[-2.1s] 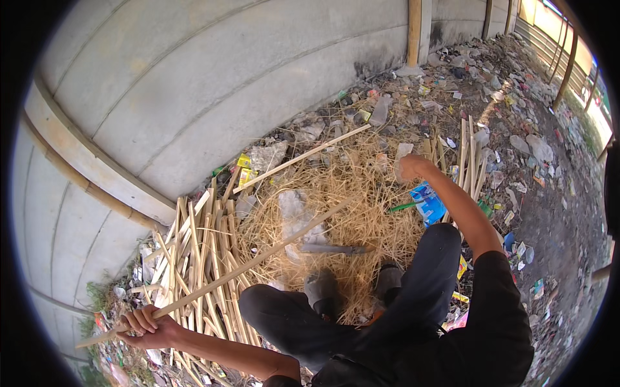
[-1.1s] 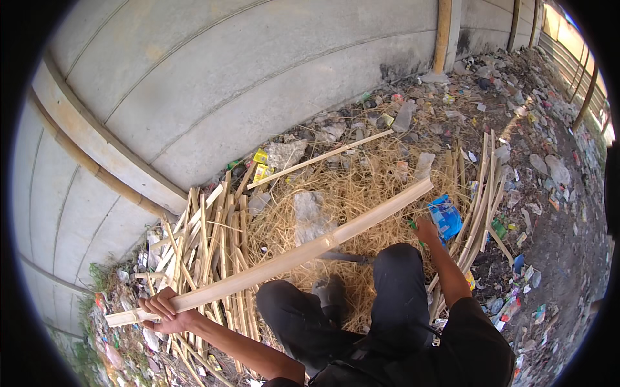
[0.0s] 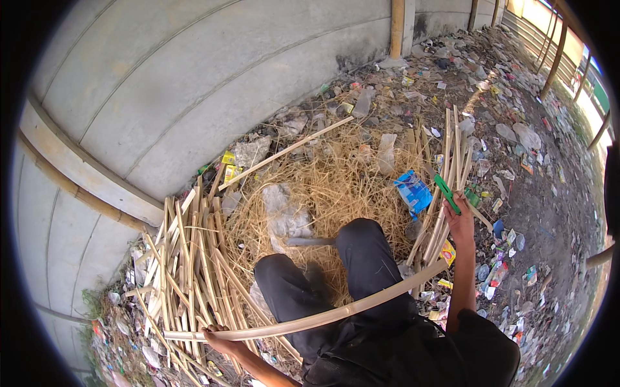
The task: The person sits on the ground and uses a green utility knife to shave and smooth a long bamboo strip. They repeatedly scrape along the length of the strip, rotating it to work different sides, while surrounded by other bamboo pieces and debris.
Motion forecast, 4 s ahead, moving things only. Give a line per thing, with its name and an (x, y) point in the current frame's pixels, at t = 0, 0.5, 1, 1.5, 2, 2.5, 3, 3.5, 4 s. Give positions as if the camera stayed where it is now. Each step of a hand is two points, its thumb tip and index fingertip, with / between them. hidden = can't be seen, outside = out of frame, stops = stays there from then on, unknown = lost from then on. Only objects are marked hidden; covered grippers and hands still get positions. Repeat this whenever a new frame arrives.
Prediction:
long wide bamboo strip: (318, 319) (307, 289) (307, 292) (307, 284) (311, 284) (311, 288) (312, 288) (308, 288) (306, 289)
green utility knife: (446, 191) (449, 204) (453, 229) hidden hidden hidden hidden hidden hidden
left hand: (201, 332)/(205, 327) (194, 335)/(200, 329) (191, 341)/(192, 333) (190, 337)/(191, 332) (193, 329)/(193, 323) (195, 333)/(195, 327) (195, 335)/(197, 329) (197, 337)/(196, 331) (195, 340)/(195, 334)
right hand: (455, 198)/(454, 194) (451, 202)/(460, 178) (455, 239)/(460, 228) (431, 216)/(434, 201) (435, 213)/(433, 212) (429, 214)/(429, 215) (432, 209)/(432, 215) (443, 203)/(442, 206) (444, 206)/(443, 206)

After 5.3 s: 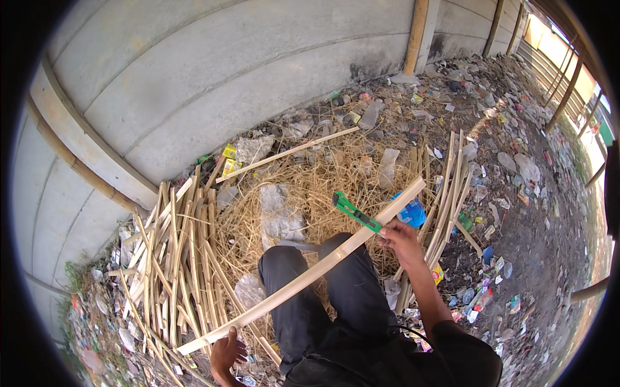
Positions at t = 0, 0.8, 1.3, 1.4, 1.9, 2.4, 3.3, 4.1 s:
long wide bamboo strip: (312, 275) (349, 254) (349, 254) (349, 254) (349, 254) (353, 249) (354, 219) (343, 218)
green utility knife: (359, 215) (348, 225) (306, 218) (307, 214) (353, 228) (409, 216) (353, 260) (352, 255)
left hand: (235, 327)/(242, 348) (339, 223)/(323, 209) (290, 217)/(283, 217) (293, 222)/(284, 224) (344, 243)/(333, 245) (339, 297)/(322, 283) (332, 285)/(323, 279) (327, 287)/(325, 282)
right hand: (383, 229)/(382, 230) (375, 238)/(374, 238) (450, 211)/(456, 205) (449, 222)/(450, 212) (373, 236)/(363, 228) (410, 216)/(395, 208) (353, 269)/(355, 251) (351, 264)/(353, 247)

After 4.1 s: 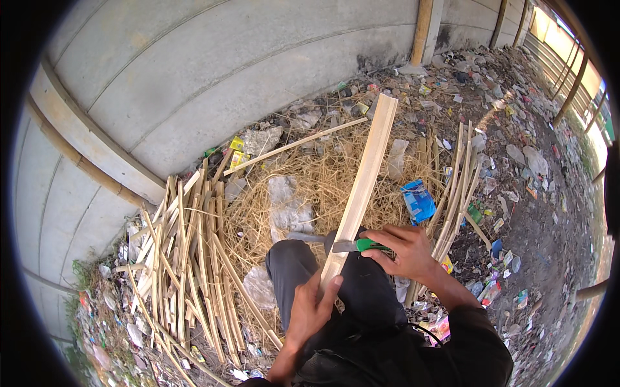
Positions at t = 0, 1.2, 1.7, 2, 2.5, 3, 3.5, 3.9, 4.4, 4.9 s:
long wide bamboo strip: (356, 208) (326, 236) (338, 204) (347, 200) (347, 206) (342, 222) (317, 224) (343, 199) (349, 201) (358, 234)
green utility knife: (364, 246) (432, 146) (359, 251) (353, 252) (357, 250) (378, 205) (411, 158) (351, 249) (355, 245) (434, 153)
left hand: (338, 279)/(336, 273) (311, 302)/(312, 314) (324, 275)/(325, 275) (331, 275)/(324, 279) (333, 278)/(323, 285) (325, 293)/(316, 301) (307, 290)/(300, 297) (329, 271)/(317, 277) (334, 271)/(322, 281) (332, 302)/(320, 305)
right hand: (363, 254)/(365, 238) (427, 144)/(430, 138) (356, 259)/(359, 240) (350, 262)/(353, 243) (352, 259)/(356, 241) (373, 212)/(379, 199) (405, 160)/(408, 156) (345, 258)/(350, 241) (350, 252)/(356, 236) (424, 154)/(429, 148)

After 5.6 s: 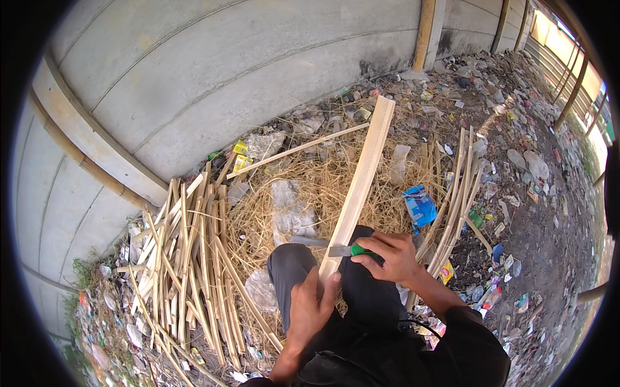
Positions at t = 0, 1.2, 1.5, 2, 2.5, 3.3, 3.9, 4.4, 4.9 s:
long wide bamboo strip: (354, 206) (362, 212) (356, 225) (350, 227) (359, 209) (361, 243) (334, 216) (345, 212) (358, 203)
green utility knife: (356, 251) (358, 255) (383, 218) (396, 209) (357, 258) (429, 167) (413, 192) (408, 194) (353, 258)
left hand: (338, 273)/(326, 283) (339, 278)/(333, 274) (334, 286)/(330, 287) (324, 292)/(323, 301) (335, 276)/(334, 271) (327, 310)/(324, 322) (315, 281)/(313, 284) (325, 279)/(322, 281) (333, 276)/(322, 278)
right hand: (352, 260)/(358, 245) (354, 263)/(358, 249) (374, 227)/(381, 215) (389, 214)/(394, 205) (351, 266)/(357, 252) (422, 166)/(426, 163) (409, 195)/(407, 195) (406, 195)/(401, 199) (348, 267)/(353, 251)

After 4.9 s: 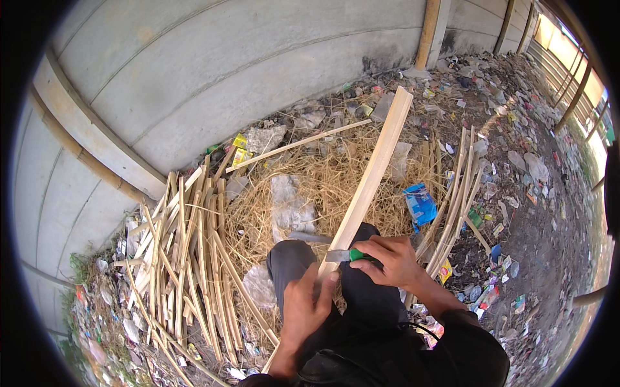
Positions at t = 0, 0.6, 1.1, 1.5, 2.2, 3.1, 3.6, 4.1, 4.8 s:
long wide bamboo strip: (362, 199) (362, 202) (363, 206) (372, 240) (366, 203) (368, 232) (358, 214) (364, 204) (359, 242)
green utility knife: (356, 255) (363, 247) (368, 243) (449, 146) (363, 250) (427, 171) (373, 238) (358, 254) (457, 150)
left hand: (335, 274)/(324, 275) (334, 279)/(325, 284) (334, 282)/(325, 288) (335, 306)/(329, 305) (337, 275)/(334, 267) (333, 298)/(329, 311) (327, 282)/(329, 282) (337, 273)/(334, 267) (320, 305)/(319, 308)
right hand: (351, 265)/(356, 248) (355, 255)/(363, 239) (364, 246)/(373, 232) (444, 147)/(447, 150) (356, 259)/(364, 244) (420, 170)/(424, 166) (365, 244)/(372, 232) (352, 262)/(360, 248) (448, 151)/(451, 152)

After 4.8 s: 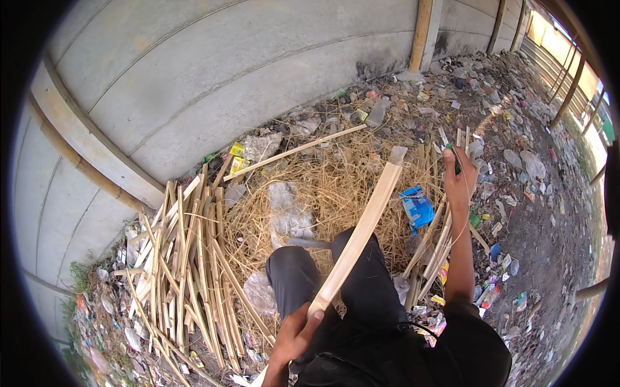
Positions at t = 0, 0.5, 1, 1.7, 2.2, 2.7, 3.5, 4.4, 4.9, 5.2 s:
long wide bamboo strip: (356, 246) (358, 207) (363, 209) (347, 248) (331, 223) (332, 212) (359, 198) (358, 202) (356, 199) (354, 209)
green utility knife: (450, 151) (360, 256) (367, 248) (446, 147) (423, 183) (385, 233) (362, 257) (360, 253) (362, 248) (375, 224)
left hand: (319, 309)/(318, 312) (334, 276)/(325, 282) (337, 278)/(324, 287) (316, 312)/(305, 319) (311, 290)/(304, 298) (313, 283)/(308, 290) (329, 281)/(324, 288) (333, 279)/(325, 285) (329, 280)/(325, 282) (328, 286)/(325, 292)
right hand: (441, 153)/(445, 153) (354, 263)/(361, 250) (359, 257)/(368, 241) (444, 147)/(444, 150) (410, 230)/(412, 223) (379, 242)/(380, 214) (356, 267)/(366, 249) (361, 261)/(364, 248) (359, 256)/(364, 242) (371, 232)/(377, 218)

